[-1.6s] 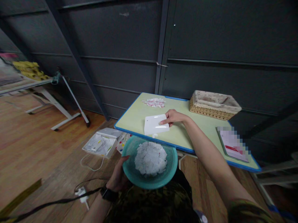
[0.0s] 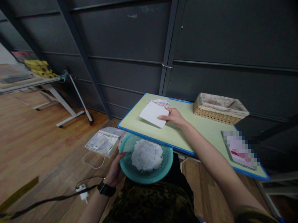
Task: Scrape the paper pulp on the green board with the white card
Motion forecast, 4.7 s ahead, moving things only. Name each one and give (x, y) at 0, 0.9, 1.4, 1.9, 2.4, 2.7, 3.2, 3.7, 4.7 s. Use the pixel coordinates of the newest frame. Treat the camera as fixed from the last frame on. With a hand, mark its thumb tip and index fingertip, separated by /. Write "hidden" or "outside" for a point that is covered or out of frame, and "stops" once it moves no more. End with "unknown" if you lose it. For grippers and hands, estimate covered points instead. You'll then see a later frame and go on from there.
white plastic scraper card: (154, 115) (165, 108) (164, 106) (164, 107) (164, 107) (162, 109) (164, 115) (168, 112) (175, 110)
right hand: (159, 118)/(161, 116) (170, 109)/(172, 109) (169, 107)/(171, 108) (169, 107)/(171, 108) (167, 108)/(170, 109) (165, 110)/(168, 111) (167, 115)/(171, 115) (170, 113)/(175, 113) (177, 109)/(179, 109)

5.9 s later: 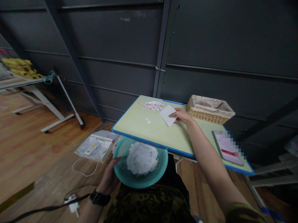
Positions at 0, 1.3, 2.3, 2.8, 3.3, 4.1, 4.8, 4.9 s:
white plastic scraper card: (169, 115) (155, 117) (171, 105) (163, 108) (167, 107) (166, 109) stops
right hand: (170, 117)/(171, 114) (158, 118)/(158, 114) (175, 104)/(177, 108) (167, 107)/(169, 110) (170, 106)/(172, 109) (169, 106)/(171, 110) stops

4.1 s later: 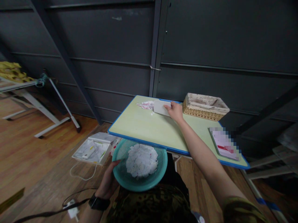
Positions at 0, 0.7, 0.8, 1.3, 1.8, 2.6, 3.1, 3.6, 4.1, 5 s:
white plastic scraper card: (162, 108) (161, 108) (160, 108) (161, 108) (159, 110) (147, 131) (168, 106) (166, 106) (157, 112) (164, 109)
right hand: (165, 106)/(168, 109) (164, 105)/(167, 109) (164, 105)/(167, 109) (164, 106)/(166, 109) (161, 110)/(165, 112) (152, 127)/(153, 126) (172, 104)/(174, 107) (170, 105)/(171, 107) (160, 110)/(161, 112) (169, 105)/(168, 108)

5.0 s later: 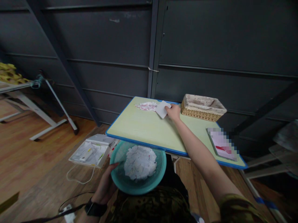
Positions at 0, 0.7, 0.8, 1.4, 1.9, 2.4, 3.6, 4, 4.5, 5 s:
white plastic scraper card: (162, 110) (163, 110) (164, 109) (164, 111) (166, 111) (166, 112) (168, 111) (169, 111) (171, 112) (167, 112)
right hand: (167, 107)/(167, 109) (168, 107)/(167, 108) (168, 107)/(167, 108) (167, 108)/(168, 108) (170, 108)/(171, 107) (170, 108)/(171, 108) (172, 108)/(174, 108) (173, 108)/(175, 107) (174, 109)/(176, 108) (169, 109)/(171, 108)

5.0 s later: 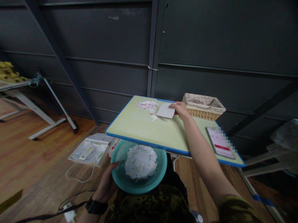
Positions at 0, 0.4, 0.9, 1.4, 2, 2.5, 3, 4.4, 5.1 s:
white plastic scraper card: (166, 111) (166, 113) (166, 114) (167, 114) (164, 112) (164, 115) (161, 115) (159, 112) (159, 120)
right hand: (168, 108)/(171, 107) (168, 109)/(170, 109) (169, 110)/(171, 109) (170, 110)/(172, 109) (167, 109)/(169, 109) (167, 111)/(169, 110) (164, 113)/(168, 113) (161, 111)/(165, 112) (162, 118)/(166, 119)

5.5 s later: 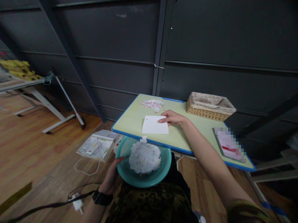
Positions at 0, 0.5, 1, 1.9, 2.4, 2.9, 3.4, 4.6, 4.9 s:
white plastic scraper card: (155, 125) (159, 115) (153, 122) (167, 107) (169, 108) (164, 107) (167, 108) (163, 108) (162, 107)
right hand: (160, 123)/(163, 123) (164, 115)/(166, 115) (157, 121)/(160, 120) (173, 103)/(172, 101) (174, 103)/(173, 101) (170, 104)/(168, 101) (172, 104)/(169, 101) (167, 105)/(165, 102) (167, 105)/(165, 102)

